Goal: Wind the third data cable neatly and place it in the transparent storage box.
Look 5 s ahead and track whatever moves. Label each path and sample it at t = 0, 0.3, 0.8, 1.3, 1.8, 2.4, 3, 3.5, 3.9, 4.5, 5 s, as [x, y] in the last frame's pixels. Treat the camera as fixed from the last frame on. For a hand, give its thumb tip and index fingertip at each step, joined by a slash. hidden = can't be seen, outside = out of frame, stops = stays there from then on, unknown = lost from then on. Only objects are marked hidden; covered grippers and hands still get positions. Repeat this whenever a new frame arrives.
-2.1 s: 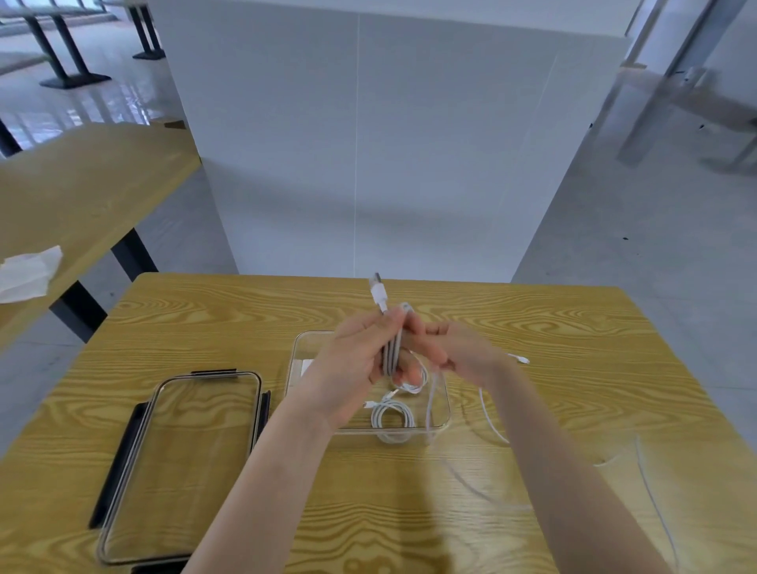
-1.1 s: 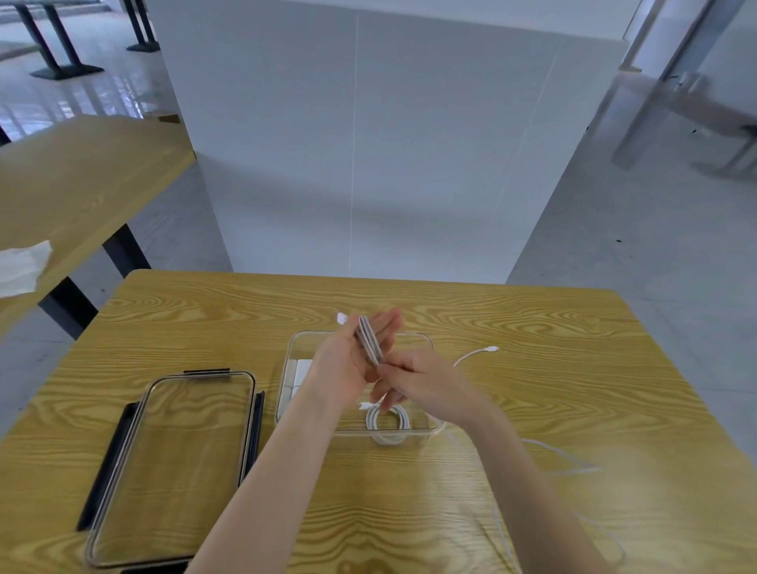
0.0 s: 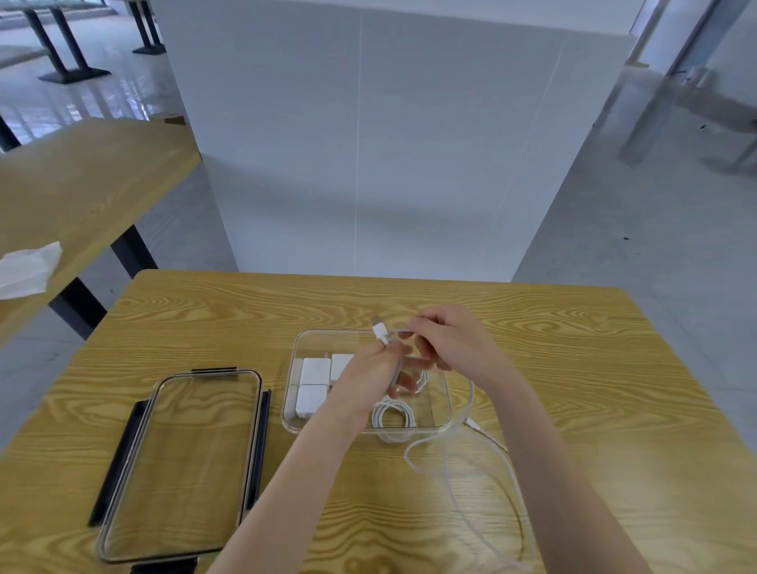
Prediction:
white USB data cable: [395, 361] [380, 348] [375, 330] [406, 376] [391, 365] [382, 343] [397, 381] [375, 369] [372, 355] [399, 381] [396, 366]
left hand: [403, 339]/[424, 351] [381, 317]/[413, 325] [365, 292]/[397, 293] [420, 343]/[445, 371] [392, 336]/[411, 357] [369, 306]/[400, 308] [406, 353]/[427, 382] [373, 337]/[392, 359] [366, 320]/[396, 331] [406, 346]/[430, 379] [399, 339]/[421, 363]
right hand: [409, 322]/[408, 347] [409, 331]/[400, 356] [379, 396]/[400, 434] [411, 356]/[427, 377] [406, 341]/[401, 357] [376, 386]/[385, 432] [406, 342]/[417, 361] [395, 354]/[388, 354] [373, 374]/[374, 420] [402, 401]/[422, 412] [411, 341]/[399, 357]

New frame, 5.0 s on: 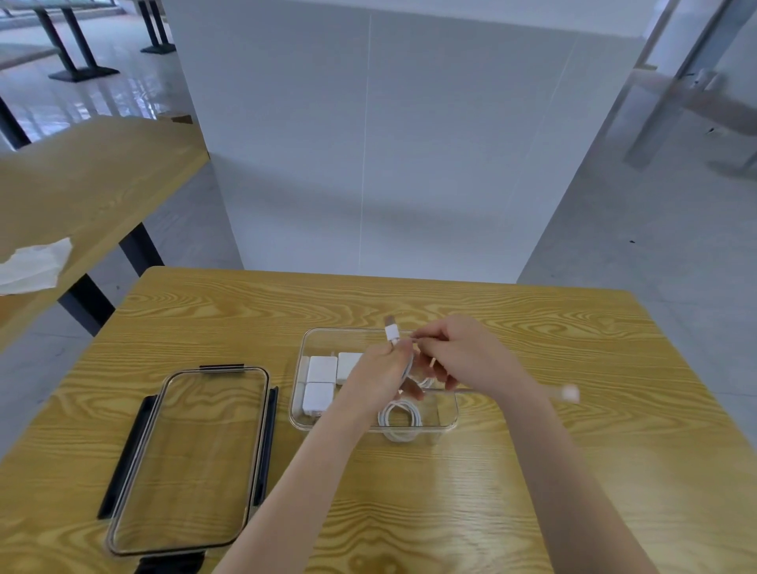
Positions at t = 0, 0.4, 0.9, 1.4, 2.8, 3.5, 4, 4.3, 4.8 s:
white USB data cable: [406, 365] [373, 336] [401, 351] [391, 381] [390, 372] [373, 347] [374, 351] [373, 350] [379, 363]
left hand: [408, 337]/[431, 362] [360, 301]/[393, 306] [395, 307]/[434, 335] [399, 350]/[420, 379] [396, 337]/[422, 361] [352, 314]/[383, 316] [347, 321]/[359, 339] [345, 324]/[354, 346] [357, 334]/[358, 352]
right hand: [420, 340]/[408, 355] [386, 370]/[389, 407] [418, 360]/[447, 399] [420, 316]/[411, 322] [412, 316]/[404, 341] [391, 388]/[394, 401] [416, 344]/[423, 334] [421, 342]/[408, 343] [399, 374]/[379, 366]

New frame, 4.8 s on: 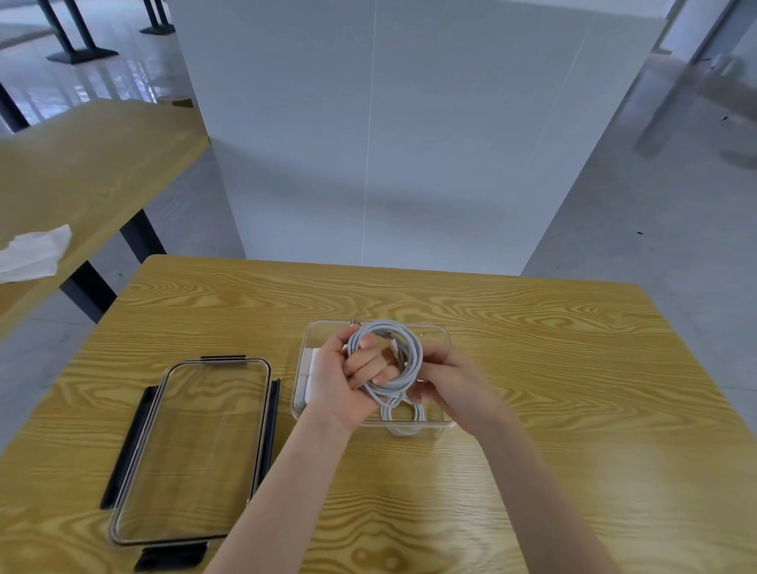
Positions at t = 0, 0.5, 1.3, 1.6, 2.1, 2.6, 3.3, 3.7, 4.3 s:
white USB data cable: [384, 359] [389, 367] [384, 370] [381, 366] [406, 363] [404, 374] [373, 401] [360, 405] [360, 407]
left hand: [362, 329]/[363, 348] [364, 340]/[374, 359] [378, 347]/[368, 362] [371, 336]/[365, 351] [398, 347]/[404, 367] [397, 358]/[402, 377] [370, 387]/[347, 391] [352, 383]/[343, 369] [348, 384]/[342, 378]
right hand: [404, 370]/[384, 362] [392, 352]/[392, 338] [388, 349]/[393, 354] [420, 330]/[420, 332] [446, 303]/[448, 308] [449, 314]/[456, 321] [383, 390]/[388, 397] [367, 400]/[383, 396] [367, 398]/[383, 397]

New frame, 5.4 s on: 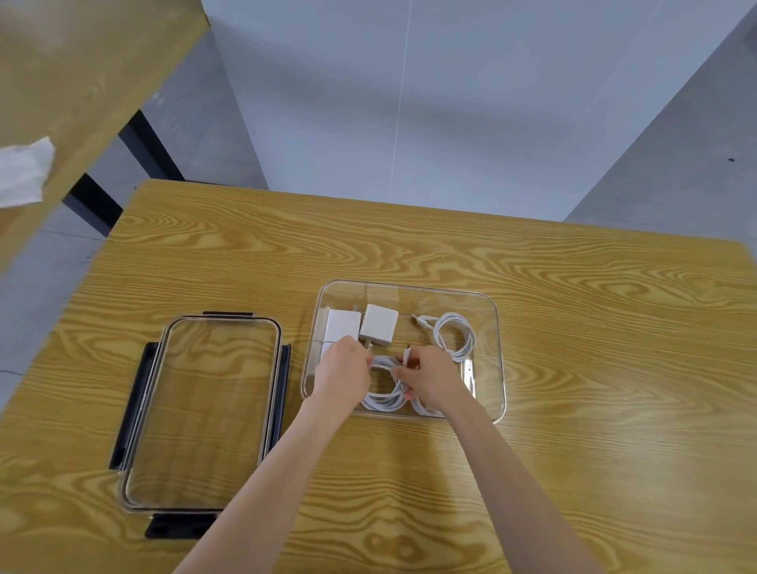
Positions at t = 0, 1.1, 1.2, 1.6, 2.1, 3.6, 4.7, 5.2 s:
white USB data cable: [383, 383] [382, 381] [382, 383] [385, 384] [383, 383] [393, 360] [415, 343] [430, 358]
left hand: [367, 355]/[371, 352] [355, 365]/[356, 362] [355, 369]/[357, 361] [361, 391]/[363, 375] [367, 383]/[372, 384] [401, 362]/[384, 372] [402, 346]/[406, 346] [421, 362]/[424, 363]
right hand: [395, 369]/[402, 372] [393, 364]/[404, 376] [396, 368]/[403, 376] [395, 377]/[404, 369] [421, 364]/[424, 351] [409, 353]/[411, 349] [482, 302]/[469, 311] [458, 319]/[451, 330]

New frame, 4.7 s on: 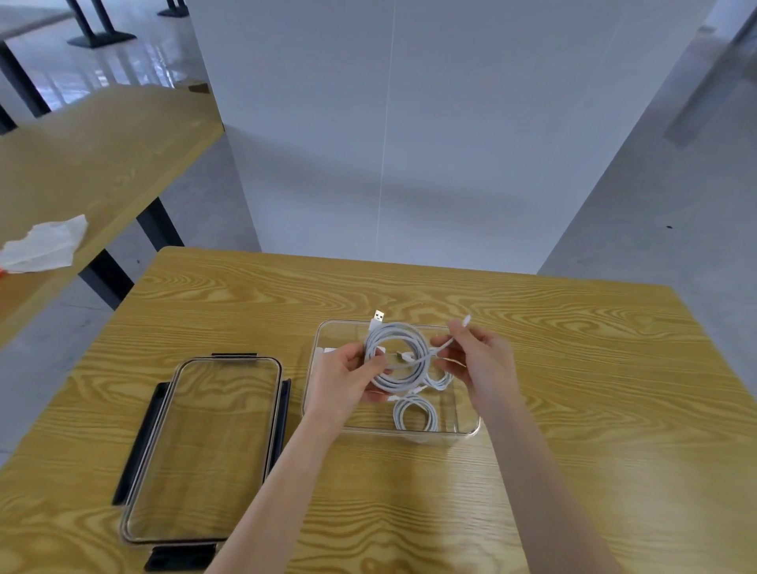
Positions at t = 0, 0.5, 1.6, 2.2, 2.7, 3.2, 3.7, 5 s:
white USB data cable: [397, 357] [411, 372] [407, 378] [385, 390] [380, 394] [382, 400] [376, 403] [367, 410]
left hand: [387, 359]/[390, 359] [402, 373]/[405, 373] [399, 376]/[399, 376] [370, 377]/[379, 372] [363, 373]/[372, 377] [365, 387]/[368, 402] [368, 390]/[368, 407] [325, 361]/[331, 338]
right hand: [448, 323]/[439, 331] [432, 341]/[428, 352] [408, 358]/[425, 350] [390, 372]/[390, 372] [383, 377]/[378, 387] [385, 381]/[382, 364] [378, 376]/[376, 374] [360, 366]/[353, 355]

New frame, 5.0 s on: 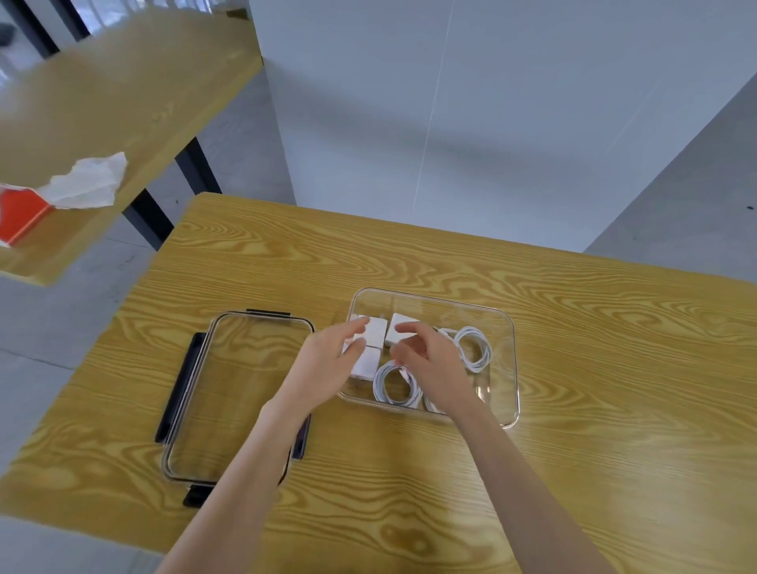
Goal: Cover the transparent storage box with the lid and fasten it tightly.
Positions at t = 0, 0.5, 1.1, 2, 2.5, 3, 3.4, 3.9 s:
transparent lid with black latches: [237, 396] [237, 396] [242, 395] [413, 258] [450, 314] [436, 346] [433, 344] [433, 353]
left hand: [363, 335]/[369, 310] [187, 398]/[175, 387] [166, 420]/[171, 399] [289, 206]/[347, 217] [367, 298]/[379, 278] [347, 315]/[346, 348] [350, 314]/[340, 344] [350, 326]/[350, 352]
right hand: [398, 343]/[392, 330] [284, 421]/[305, 415] [283, 418]/[292, 412] [494, 316]/[476, 290] [560, 318]/[551, 329] [525, 341]/[539, 347] [521, 338]/[535, 340] [523, 349]/[537, 348]

